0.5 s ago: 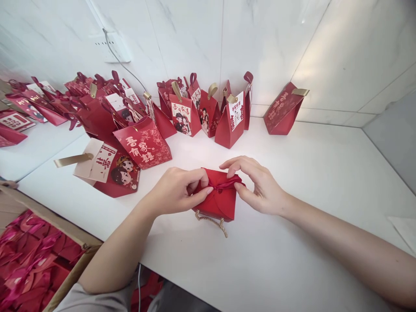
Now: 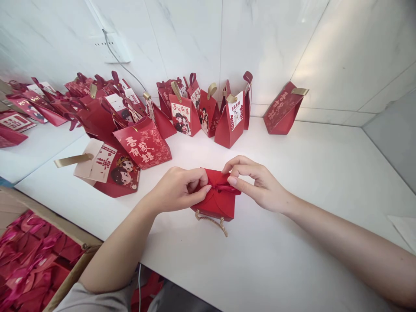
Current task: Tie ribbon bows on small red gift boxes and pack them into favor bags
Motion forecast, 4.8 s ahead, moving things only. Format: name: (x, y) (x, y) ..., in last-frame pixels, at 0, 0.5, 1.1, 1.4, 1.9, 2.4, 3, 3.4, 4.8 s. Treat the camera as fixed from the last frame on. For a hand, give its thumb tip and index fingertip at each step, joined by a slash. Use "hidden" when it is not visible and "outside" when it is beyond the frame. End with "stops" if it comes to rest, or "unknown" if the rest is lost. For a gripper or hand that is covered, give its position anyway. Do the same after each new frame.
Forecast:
small red gift box with ribbon bow and gold rope handle: (216, 193) (215, 193) (216, 192) (216, 192) (212, 192) (215, 182) (215, 182) (215, 182) (218, 187)
left hand: (206, 188)/(199, 193) (203, 188)/(197, 192) (198, 185)/(185, 189) (205, 185)/(203, 185) (210, 185)/(195, 186) (211, 177)/(197, 183) (212, 177)/(199, 184) (213, 177)/(202, 184) (210, 173)/(207, 189)
right hand: (229, 178)/(235, 191) (230, 176)/(235, 185) (230, 172)/(233, 182) (227, 184)/(225, 189) (226, 179)/(233, 181) (228, 167)/(227, 169) (234, 165)/(234, 166) (230, 166)/(227, 174) (226, 173)/(243, 192)

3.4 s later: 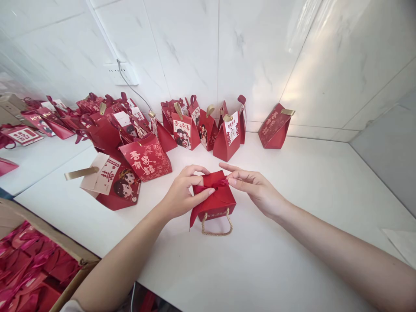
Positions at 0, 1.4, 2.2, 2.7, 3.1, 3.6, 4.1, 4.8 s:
left hand: (212, 190)/(202, 196) (210, 186)/(207, 201) (202, 185)/(196, 191) (204, 180)/(200, 196) (212, 196)/(201, 197) (202, 179)/(193, 186) (209, 193)/(216, 188) (213, 190)/(213, 191)
right hand: (227, 180)/(225, 187) (224, 186)/(240, 204) (225, 192)/(242, 207) (226, 182)/(237, 201) (232, 174)/(237, 193) (233, 184)/(231, 179) (228, 191)/(226, 194) (223, 200)/(220, 194)

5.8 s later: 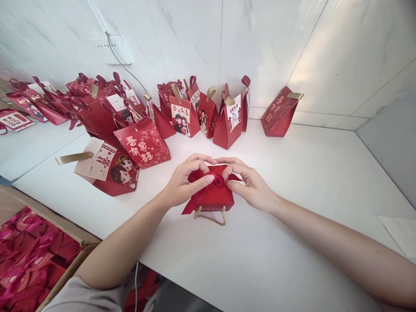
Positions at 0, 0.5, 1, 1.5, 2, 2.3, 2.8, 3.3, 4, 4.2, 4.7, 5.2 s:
left hand: (212, 176)/(207, 181) (212, 179)/(212, 182) (214, 187)/(217, 180) (212, 182)/(210, 181) stops
right hand: (227, 183)/(224, 185) (226, 187)/(222, 188) (224, 180)/(225, 175) (236, 174)/(235, 175) (232, 173)/(231, 177) (227, 174)/(232, 174) (230, 171)/(229, 174) (229, 178)/(225, 170) (230, 176)/(229, 168) (229, 172)/(230, 169) (230, 164)/(229, 167) (232, 167)/(230, 171)

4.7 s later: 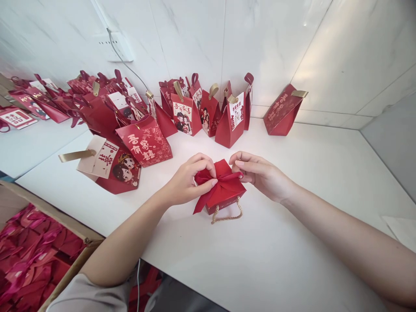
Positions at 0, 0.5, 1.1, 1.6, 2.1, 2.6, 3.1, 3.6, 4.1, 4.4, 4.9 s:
left hand: (215, 180)/(215, 180) (214, 181)/(214, 180) (215, 181)/(215, 180) (215, 181)/(215, 181) (215, 181)/(215, 180) (216, 181)/(217, 180) (205, 175)/(202, 173) (205, 184)/(197, 188) (208, 180)/(191, 183) (209, 176)/(191, 182) (206, 176)/(192, 182)
right hand: (233, 162)/(232, 165) (235, 165)/(233, 169) (233, 181)/(232, 184) (234, 167)/(239, 176) (233, 165)/(238, 174) (232, 162)/(237, 171) (234, 169)/(237, 166) (234, 174)/(234, 174) (229, 182)/(229, 179) (229, 186)/(231, 186) (229, 186)/(230, 185)

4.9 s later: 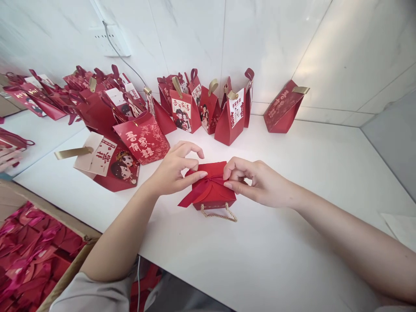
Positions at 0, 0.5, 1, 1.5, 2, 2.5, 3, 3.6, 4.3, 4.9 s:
small red gift box with ribbon bow and gold rope handle: (213, 185) (214, 187) (215, 188) (217, 189) (219, 178) (218, 180) (219, 181) (217, 182) stops
left hand: (205, 174)/(190, 180) (200, 175)/(190, 181) (201, 179)/(188, 180) (201, 179)/(189, 183) (202, 161)/(200, 159) (218, 176)/(219, 171) (217, 176)/(217, 176) (218, 178)/(219, 178) (215, 172)/(216, 169) (211, 169)/(211, 169)
right hand: (228, 184)/(229, 183) (228, 189)/(229, 184) (234, 171)/(236, 175) (239, 187)/(233, 194) (233, 176)/(218, 165) (231, 175)/(219, 173) (229, 174)/(228, 162) (233, 175)/(228, 168) (231, 166)/(230, 168) (233, 166)/(236, 160)

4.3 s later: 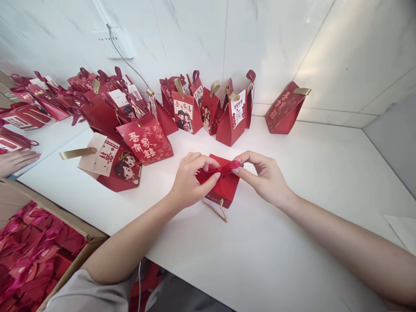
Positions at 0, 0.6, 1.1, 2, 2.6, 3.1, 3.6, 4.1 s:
small red gift box with ribbon bow and gold rope handle: (218, 180) (218, 182) (218, 183) (217, 194) (223, 194) (224, 198) (223, 198) (222, 196)
left hand: (218, 173)/(219, 170) (213, 169)/(213, 169) (200, 167)/(202, 158) (195, 189)/(191, 190) (205, 190)/(194, 195) (204, 196)/(197, 192) (205, 195)/(200, 196) (209, 186)/(195, 186)
right hand: (233, 166)/(233, 168) (236, 166)/(238, 160) (248, 152)/(244, 167) (235, 175)/(233, 183) (238, 183)/(243, 189) (238, 184)/(238, 179) (240, 196)/(239, 193) (242, 205)/(255, 203)

